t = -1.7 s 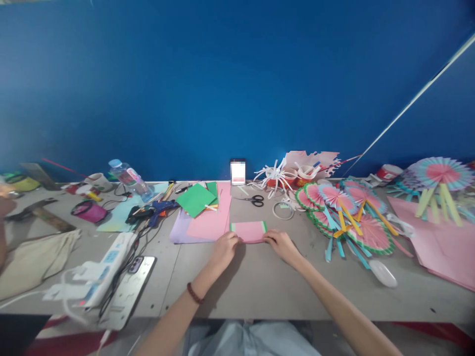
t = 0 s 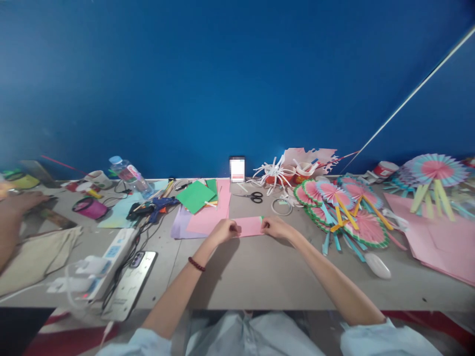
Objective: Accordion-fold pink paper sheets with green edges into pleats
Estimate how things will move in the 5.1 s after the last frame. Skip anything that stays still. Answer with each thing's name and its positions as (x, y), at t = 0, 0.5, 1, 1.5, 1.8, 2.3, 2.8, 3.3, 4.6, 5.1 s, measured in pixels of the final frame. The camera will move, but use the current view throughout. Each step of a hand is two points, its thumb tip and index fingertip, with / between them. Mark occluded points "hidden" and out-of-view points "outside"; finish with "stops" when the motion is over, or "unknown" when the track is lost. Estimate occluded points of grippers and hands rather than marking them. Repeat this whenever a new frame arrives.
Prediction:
pink paper sheet with green edges: (249, 226) (250, 227) (249, 227) (249, 227) (249, 227) (247, 227) (247, 226) (247, 226) (247, 226) (248, 238)
left hand: (238, 235)/(238, 235) (239, 235)/(237, 236) (239, 235)/(238, 236) (238, 235)/(237, 237) (237, 232)/(241, 234) (237, 247)/(243, 240) (246, 251)/(246, 236) (242, 254)/(243, 236) (237, 236)/(239, 239) (238, 228)/(238, 230)
right hand: (264, 231)/(262, 231) (263, 232)/(262, 233) (264, 232)/(263, 233) (263, 232)/(264, 232) (263, 232)/(261, 231) (264, 242)/(257, 237) (257, 251)/(253, 236) (260, 248)/(253, 235) (259, 233)/(257, 234) (264, 230)/(260, 235)

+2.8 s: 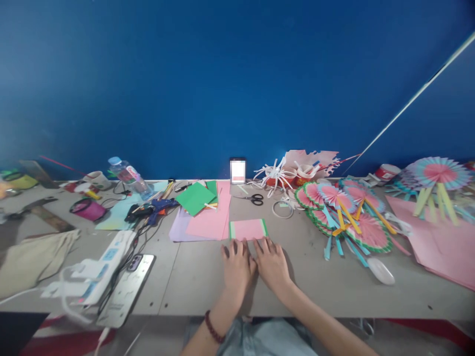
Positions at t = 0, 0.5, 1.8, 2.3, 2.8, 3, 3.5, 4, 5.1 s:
pink paper sheet with green edges: (248, 229) (248, 229) (247, 230) (248, 242) (239, 227) (240, 229) (253, 242) (253, 227) (252, 233)
left hand: (247, 256)/(247, 240) (243, 259)/(244, 240) (237, 240)/(239, 243) (238, 232)/(239, 234) (261, 252)/(259, 240) (254, 250)/(255, 239) (246, 246)/(251, 243) (239, 237)/(246, 235) (238, 239)/(242, 238)
right hand: (258, 256)/(253, 240) (261, 253)/(254, 239) (259, 237)/(257, 238) (265, 234)/(261, 240) (257, 238)/(253, 242) (255, 241)/(250, 246) (272, 240)/(265, 234) (275, 232)/(268, 232) (269, 236)/(266, 237)

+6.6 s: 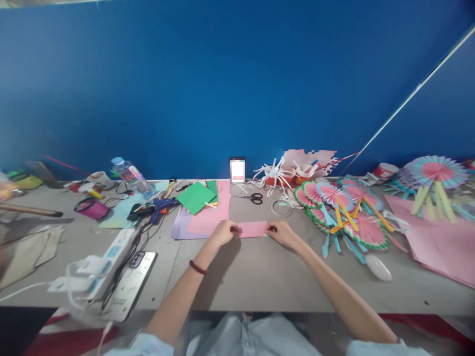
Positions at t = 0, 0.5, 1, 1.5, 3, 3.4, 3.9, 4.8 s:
left hand: (240, 235)/(242, 233) (239, 236)/(240, 235) (238, 235)/(239, 237) (236, 236)/(243, 235) (240, 250)/(247, 241) (236, 244)/(242, 239) (241, 235)/(241, 236) (245, 234)/(246, 229)
right hand: (268, 232)/(266, 234) (268, 232)/(265, 234) (267, 232)/(266, 234) (268, 231)/(264, 233) (262, 251)/(255, 237) (264, 247)/(256, 238) (262, 236)/(259, 236) (257, 234)/(257, 237)

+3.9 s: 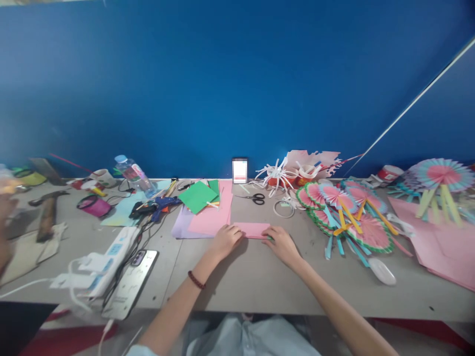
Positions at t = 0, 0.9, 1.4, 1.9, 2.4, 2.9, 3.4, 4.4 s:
pink paper sheet with green edges: (253, 230) (247, 235) (250, 234) (251, 244) (251, 246) (255, 248) (252, 227) (253, 229)
right hand: (265, 237)/(261, 237) (260, 235)/(259, 238) (260, 237)/(256, 233) (269, 239)/(266, 239) (268, 244)/(266, 246) (270, 239)/(268, 242) (268, 231)/(265, 235) (267, 229)/(266, 232)

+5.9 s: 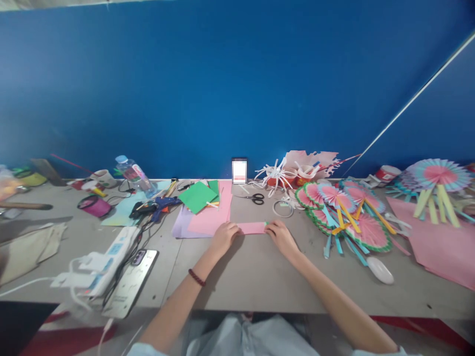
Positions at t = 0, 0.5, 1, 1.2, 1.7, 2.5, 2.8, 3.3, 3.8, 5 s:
pink paper sheet with green edges: (252, 228) (252, 227) (251, 227) (250, 226) (250, 227) (250, 227) (251, 227) (252, 227) (252, 228) (248, 241)
left hand: (240, 232)/(241, 235) (237, 233)/(239, 236) (238, 248)/(243, 236) (248, 248)/(246, 231) (247, 250)/(248, 233) (251, 248)/(251, 232) (250, 248)/(250, 232) (241, 238)/(245, 235) (242, 233)/(243, 235) (234, 222)/(235, 212)
right hand: (267, 230)/(264, 233) (269, 232)/(264, 235) (271, 245)/(261, 233) (266, 248)/(258, 232) (263, 249)/(256, 234) (261, 248)/(254, 233) (262, 248)/(255, 232) (266, 240)/(258, 232) (262, 232)/(259, 231) (263, 243)/(255, 239)

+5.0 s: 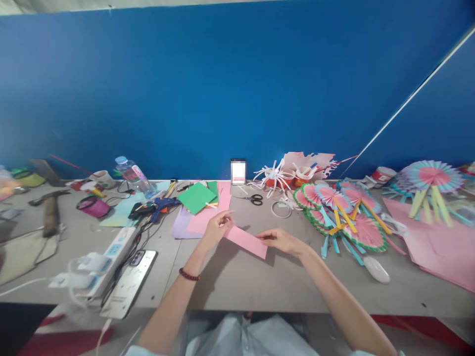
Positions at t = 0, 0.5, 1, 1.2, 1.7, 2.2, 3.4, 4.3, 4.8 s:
pink paper sheet with green edges: (246, 240) (246, 235) (238, 224) (242, 224) (251, 232) (253, 237) (252, 229) stops
left hand: (232, 222)/(234, 212) (226, 223)/(233, 217) (257, 240)/(256, 231) (250, 239)/(256, 230) (237, 231)/(241, 228) (237, 237)/(240, 228) (238, 230)/(242, 231) stops
right hand: (261, 242)/(253, 239) (260, 238)/(257, 232) (254, 233)/(253, 231) (255, 236)/(251, 228) (265, 237)/(260, 230) (268, 233)/(266, 232) (264, 227)/(261, 229) stops

